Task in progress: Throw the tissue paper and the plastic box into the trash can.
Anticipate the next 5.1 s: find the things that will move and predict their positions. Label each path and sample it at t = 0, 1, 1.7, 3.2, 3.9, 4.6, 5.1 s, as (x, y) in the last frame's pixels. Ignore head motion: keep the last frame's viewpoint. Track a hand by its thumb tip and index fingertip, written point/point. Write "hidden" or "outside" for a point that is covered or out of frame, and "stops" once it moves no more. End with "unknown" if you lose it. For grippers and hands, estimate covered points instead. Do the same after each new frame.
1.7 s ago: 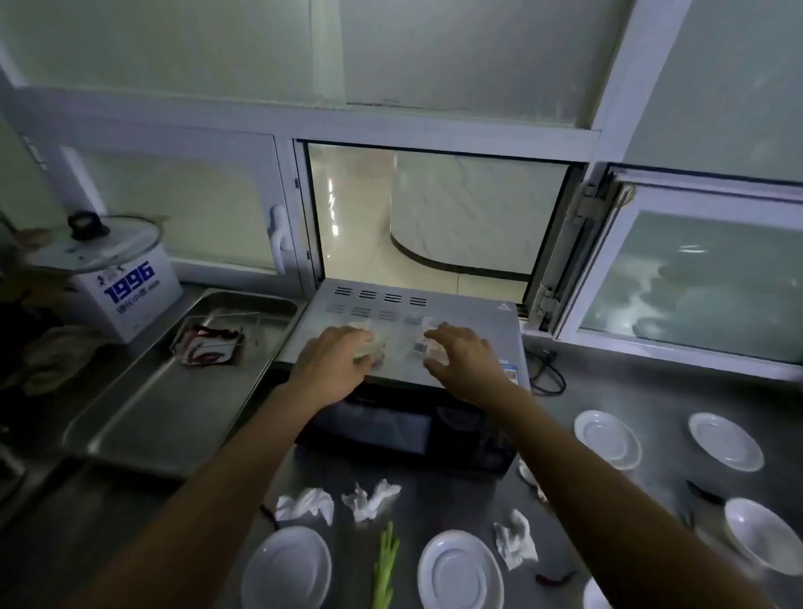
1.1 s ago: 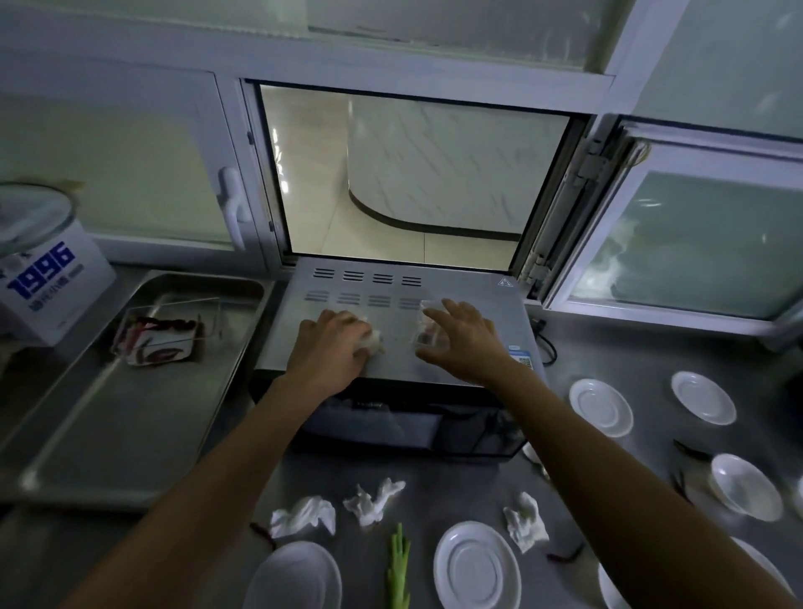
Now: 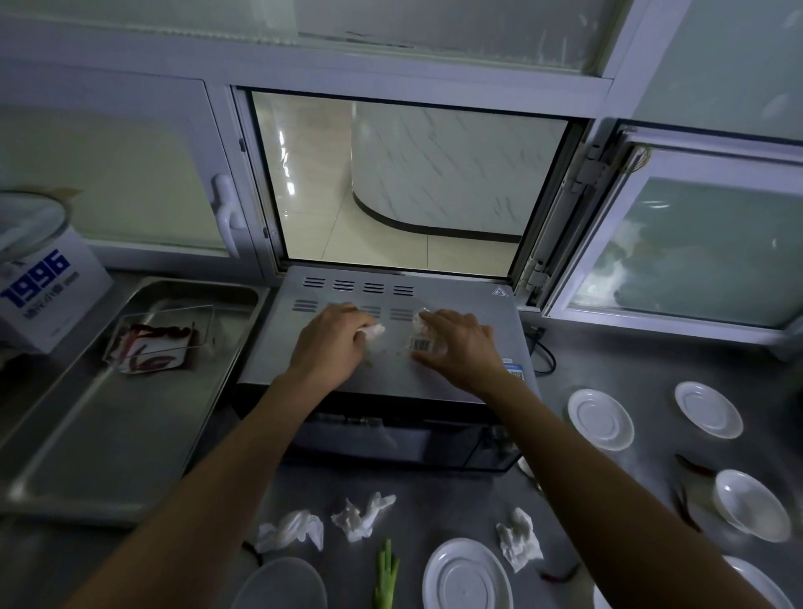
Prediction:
crumpled white tissue: (371, 331) (567, 400) outside outside outside outside outside
small clear plastic box: (424, 334) (623, 444) outside outside outside outside outside
left hand: (358, 330)/(372, 321) (565, 404)/(579, 396) outside outside outside outside outside
right hand: (415, 352)/(425, 311) (612, 465)/(641, 417) outside outside outside outside outside

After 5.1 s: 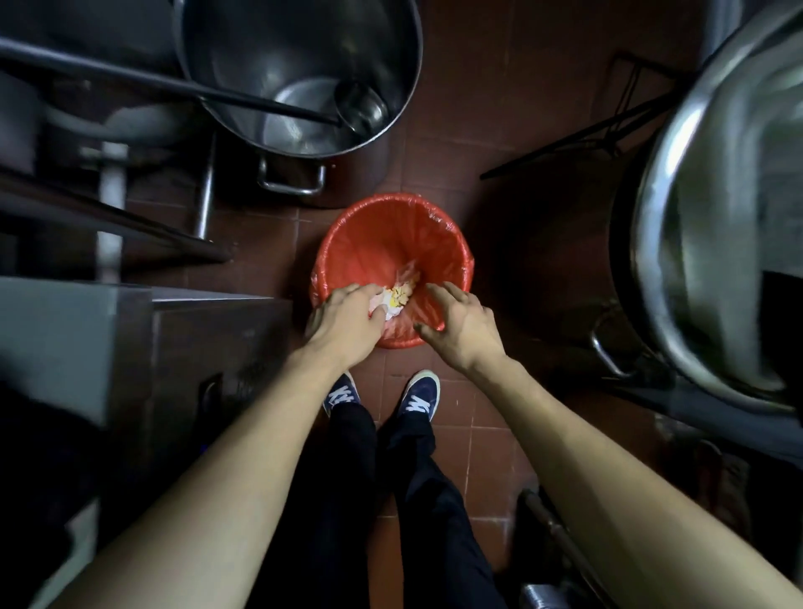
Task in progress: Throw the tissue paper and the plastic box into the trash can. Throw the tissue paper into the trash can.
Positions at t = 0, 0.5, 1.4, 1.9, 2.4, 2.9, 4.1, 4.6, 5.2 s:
left hand: (382, 304)/(380, 284) (371, 380)/(367, 326) unknown
right hand: (418, 324)/(431, 280) (428, 381)/(435, 284) unknown

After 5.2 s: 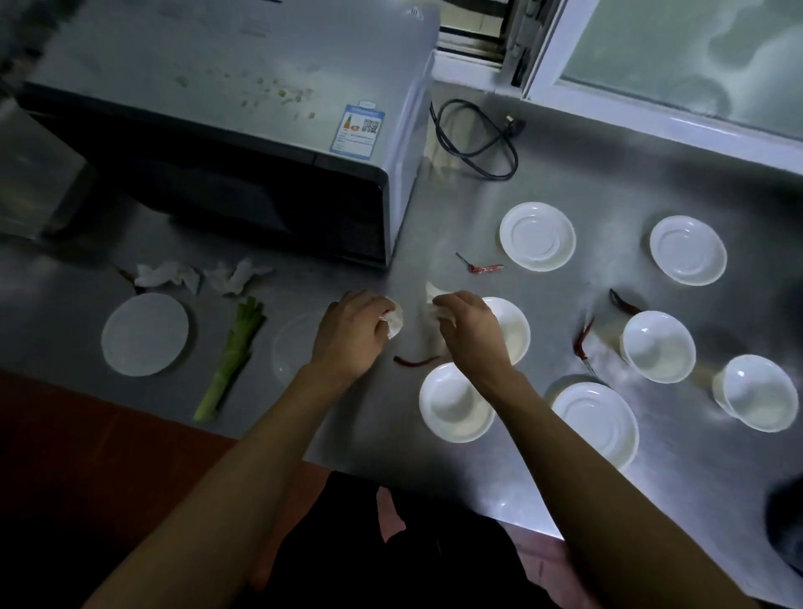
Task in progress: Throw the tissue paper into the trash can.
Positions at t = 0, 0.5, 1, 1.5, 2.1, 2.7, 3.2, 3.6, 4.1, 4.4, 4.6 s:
crumpled white tissue: (391, 319) (413, 326) (505, 403) (672, 598) outside outside outside (655, 607) (642, 591) stops
crumpled white tissue: (438, 301) (466, 322) (559, 432) outside outside outside outside outside (633, 605) stops
left hand: (379, 323)/(387, 306) (396, 333)/(409, 318) (492, 417)/(512, 411) outside outside outside outside outside outside outside outside
right hand: (449, 319)/(440, 302) (476, 351)/(468, 331) (569, 488)/(571, 467) outside outside outside outside outside outside outside outside

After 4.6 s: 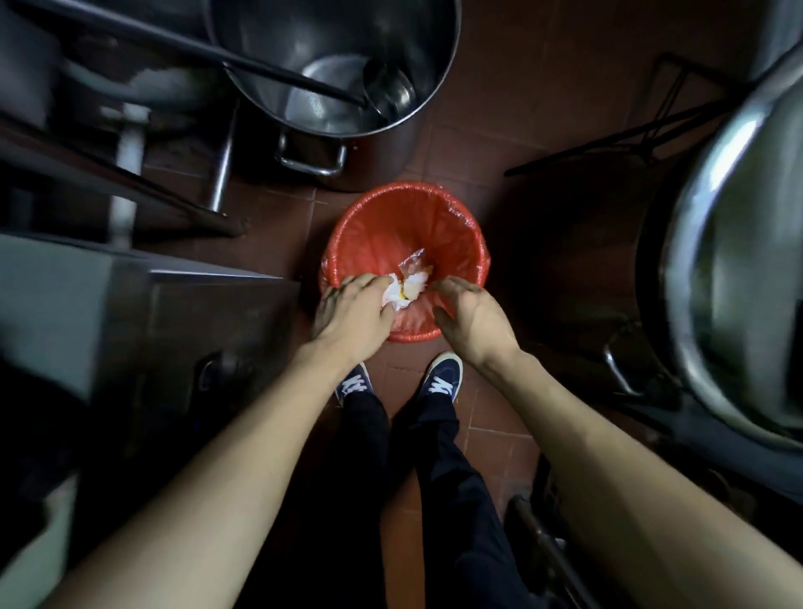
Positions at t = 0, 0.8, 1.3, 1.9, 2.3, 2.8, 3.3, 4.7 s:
left hand: (391, 298)/(388, 272) outside/(46, 477) unknown
right hand: (439, 310)/(434, 287) (423, 552)/(346, 375) unknown

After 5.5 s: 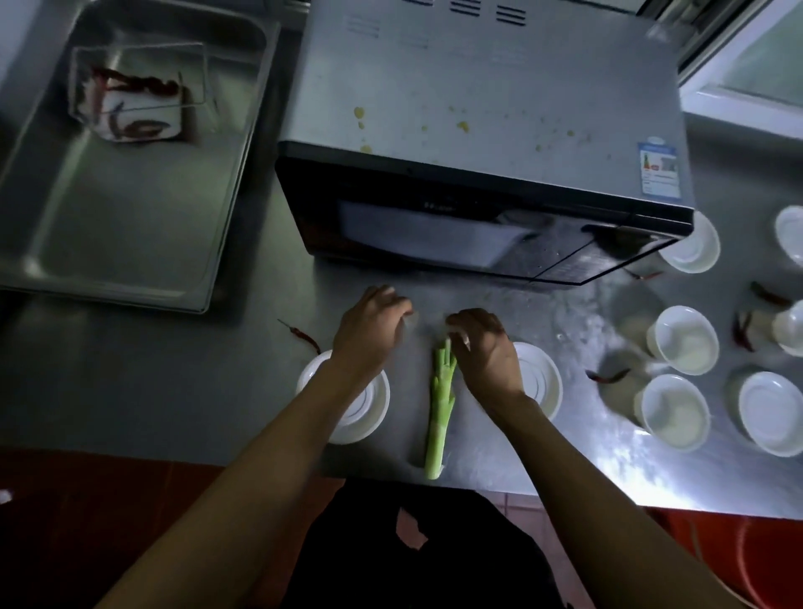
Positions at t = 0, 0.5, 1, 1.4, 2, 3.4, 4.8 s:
crumpled white tissue: (404, 316) (504, 367) (643, 470) (719, 529) outside outside (705, 522)
crumpled white tissue: (455, 333) (541, 373) (677, 488) (761, 559) outside outside (709, 543)
left hand: (396, 318)/(402, 313) (508, 370)/(516, 367) (676, 501)/(691, 503) (787, 570)/(790, 572) outside outside (777, 551)/(780, 552)
right hand: (459, 339)/(450, 324) (573, 408)/(562, 387) (735, 561)/(733, 549) outside outside outside (774, 582)/(771, 573)

